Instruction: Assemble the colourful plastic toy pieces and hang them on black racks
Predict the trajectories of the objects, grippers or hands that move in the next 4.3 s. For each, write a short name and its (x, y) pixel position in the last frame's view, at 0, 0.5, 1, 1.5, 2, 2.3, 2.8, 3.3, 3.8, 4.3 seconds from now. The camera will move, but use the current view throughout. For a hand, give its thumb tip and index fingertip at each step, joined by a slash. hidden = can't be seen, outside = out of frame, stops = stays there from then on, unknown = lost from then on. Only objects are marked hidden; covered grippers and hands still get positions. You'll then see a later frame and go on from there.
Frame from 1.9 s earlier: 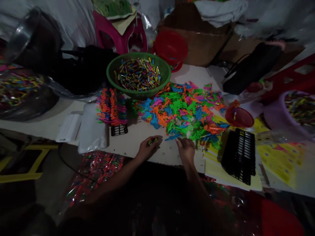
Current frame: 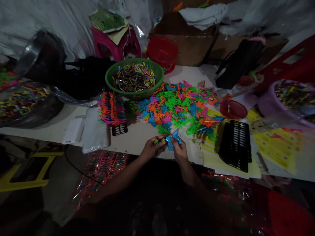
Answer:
green plastic toy gun: hidden hidden hidden hidden hidden (180, 123) (168, 139) (171, 135) (174, 135) hidden
left hand: (167, 142)/(167, 137) (167, 145)/(167, 141) (169, 147)/(167, 143) (171, 148)/(170, 144) (161, 138)/(163, 135) (159, 136)/(160, 134) (161, 136)/(161, 134) (165, 137)/(165, 137) (170, 142)/(170, 142) (155, 132)/(157, 136)
right hand: (172, 138)/(169, 138) (173, 141)/(171, 143) (172, 140)/(170, 142) (173, 141)/(170, 143) (190, 123)/(191, 115) (182, 125)/(183, 120) (167, 135)/(167, 137) (172, 131)/(174, 136) (172, 133)/(174, 136) (172, 130)/(177, 128)

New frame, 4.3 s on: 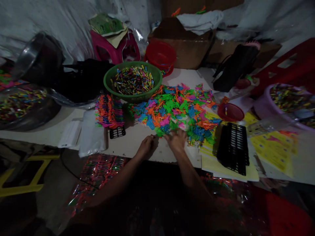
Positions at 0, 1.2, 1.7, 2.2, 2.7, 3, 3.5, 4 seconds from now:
handful of small metallic toy darts: hidden hidden (161, 144) (159, 142) (142, 137) (154, 139) (159, 141) (161, 143)
green plastic toy gun: (174, 128) (170, 135) (171, 138) (187, 133) hidden hidden hidden hidden
blue plastic toy gun: hidden (163, 131) (163, 131) (163, 131) (158, 143) (167, 156) (167, 145) (171, 142)
right hand: (170, 134)/(175, 131) (172, 136)/(174, 134) (168, 138)/(165, 140) (184, 133)/(184, 133) (151, 159)/(153, 144) (168, 152)/(165, 151) (169, 140)/(167, 140) (170, 139)/(169, 142)

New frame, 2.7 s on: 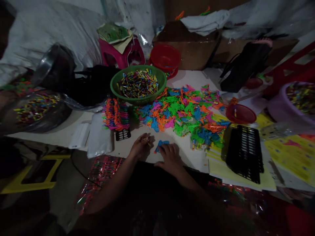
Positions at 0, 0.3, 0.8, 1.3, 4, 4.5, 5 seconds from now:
handful of small metallic toy darts: (147, 139) (158, 142) (163, 144) (165, 146) hidden hidden hidden
blue plastic toy gun: (162, 146) (171, 160) (172, 148) (176, 145) hidden hidden hidden
left hand: (151, 138)/(148, 136) (162, 144)/(161, 139) (169, 147)/(167, 143) (170, 149)/(169, 145) unknown
right hand: (156, 161)/(157, 147) (173, 155)/(170, 154) (174, 143)/(171, 143) (174, 142)/(173, 145) unknown

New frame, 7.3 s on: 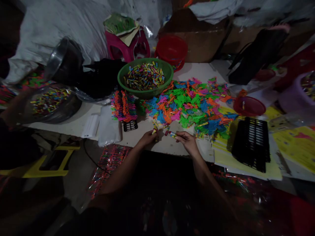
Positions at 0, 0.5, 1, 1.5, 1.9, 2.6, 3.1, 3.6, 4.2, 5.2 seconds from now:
handful of colourful metallic toy darts: (160, 132) (160, 134) (149, 131) (162, 129) (169, 132) (159, 131) (159, 130) (167, 131) (171, 135) (164, 126)
green plastic toy gun: hidden hidden hidden hidden hidden (187, 122) (185, 120) (181, 129) (185, 132) hidden
left hand: (161, 134)/(162, 135) (165, 140)/(166, 136) (155, 133)/(154, 134) (166, 133)/(164, 131) (175, 134)/(174, 135) (165, 132)/(164, 129) (167, 133)/(165, 130) (176, 136)/(175, 132) (178, 142)/(178, 139) unknown
right hand: (174, 137)/(175, 135) (173, 135)/(173, 134) (167, 131)/(162, 129) (171, 141)/(167, 141) (176, 138)/(176, 136) (174, 139)/(173, 141) (182, 124)/(186, 119) (182, 130)/(181, 132) (185, 133)/(184, 135) (179, 120)/(181, 113)

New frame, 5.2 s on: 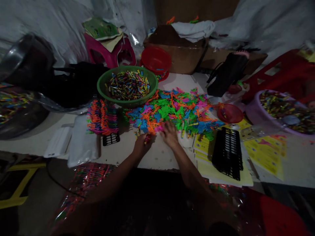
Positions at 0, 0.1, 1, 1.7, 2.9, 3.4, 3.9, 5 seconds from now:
handful of colourful metallic toy darts: (147, 140) (147, 140) (152, 150) (134, 147) (150, 153) (142, 147) (146, 153) (141, 149)
orange plastic toy gun: (153, 127) (153, 127) (162, 142) (169, 144) (177, 143) (188, 150) stops
orange plastic toy gun: (151, 130) (151, 130) (158, 144) (150, 150) (155, 155) stops
pink plastic toy gun: (159, 128) (159, 128) (159, 128) (159, 128) (159, 128) (160, 159) (173, 164) hidden
right hand: (163, 131)/(165, 124) (158, 135)/(158, 128) (165, 146)/(167, 138) (172, 147)/(172, 142) (175, 141)/(176, 143) (156, 168)/(161, 156) (174, 163)/(173, 156) (180, 142)/(186, 139)

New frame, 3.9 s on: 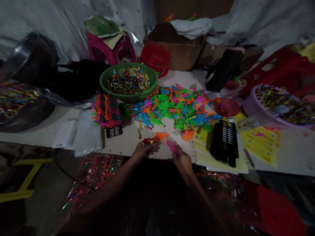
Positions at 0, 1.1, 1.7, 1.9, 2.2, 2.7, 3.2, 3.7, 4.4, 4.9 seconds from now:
handful of colourful metallic toy darts: (147, 142) (143, 139) (149, 142) (148, 140) (148, 142) (150, 143) (153, 146) (147, 135) (150, 137) (152, 141)
orange plastic toy gun: (160, 136) (160, 136) (160, 145) (158, 145) (163, 137) (162, 135) (162, 136) (178, 129) stops
pink plastic toy gun: (172, 147) hidden (185, 126) stops
green plastic toy gun: hidden hidden hidden hidden hidden (155, 120) (155, 120) (155, 120) (164, 138) (165, 141)
left hand: (156, 144)/(155, 143) (153, 140)/(150, 142) (157, 144)/(156, 142) (157, 143)/(155, 142) (156, 143)/(155, 142) (159, 144)/(157, 139) (159, 146)/(158, 139) (153, 136)/(150, 137) (158, 138)/(157, 135) (159, 141)/(161, 148)
right hand: (173, 151)/(172, 146) (179, 133)/(185, 130) (162, 144)/(159, 143) (165, 143)/(163, 135) (164, 144)/(163, 146) (164, 141)/(165, 148) (162, 141)/(162, 146) (160, 125)/(162, 121) (164, 134)/(162, 136) (165, 135)/(165, 137)

